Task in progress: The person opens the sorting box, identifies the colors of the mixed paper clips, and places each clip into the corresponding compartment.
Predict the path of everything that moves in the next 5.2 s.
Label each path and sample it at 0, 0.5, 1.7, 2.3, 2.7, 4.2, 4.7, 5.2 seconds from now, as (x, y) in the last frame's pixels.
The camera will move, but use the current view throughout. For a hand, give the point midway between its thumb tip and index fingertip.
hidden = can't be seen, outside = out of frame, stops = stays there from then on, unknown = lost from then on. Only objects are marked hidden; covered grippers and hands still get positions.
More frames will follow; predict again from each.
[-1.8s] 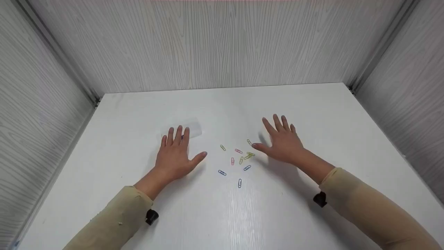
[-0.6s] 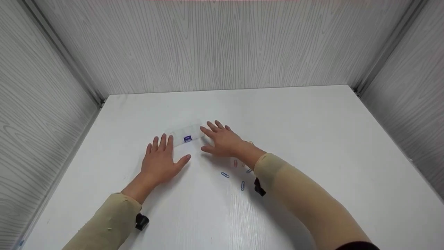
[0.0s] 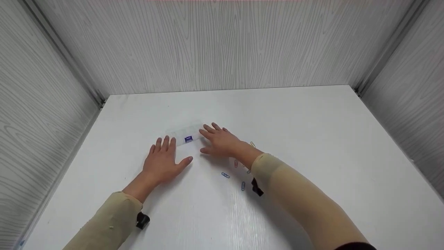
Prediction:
clear plastic sorting box with blue latch: (186, 134) (200, 132) (234, 130) stops
right hand: (197, 137) (214, 133) (249, 130) (250, 130) (250, 130) (248, 124) stops

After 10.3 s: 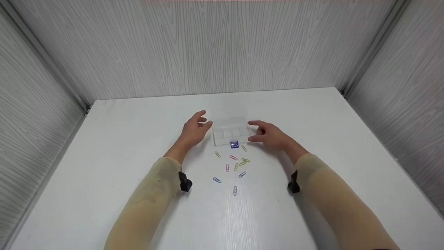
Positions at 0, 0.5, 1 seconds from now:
left hand: (206, 114) (211, 144) (214, 149)

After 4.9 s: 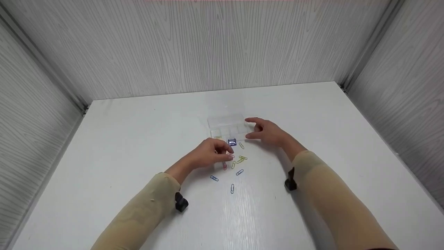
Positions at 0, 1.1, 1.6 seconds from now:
left hand: (230, 153) (232, 161) (232, 162)

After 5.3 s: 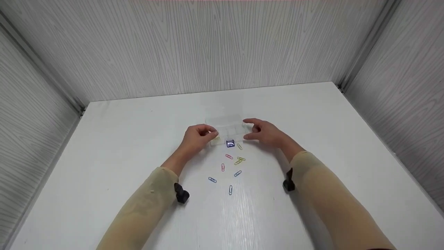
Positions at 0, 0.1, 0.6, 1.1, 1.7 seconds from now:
left hand: (214, 129) (215, 130) (225, 133) (234, 152) (235, 158)

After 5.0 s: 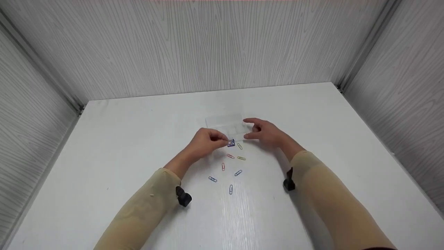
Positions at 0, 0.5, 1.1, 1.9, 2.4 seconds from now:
yellow paper clip: (231, 141) (219, 132) (218, 138) hidden hidden
left hand: (225, 138) (214, 129) (214, 131) (230, 146) (238, 153)

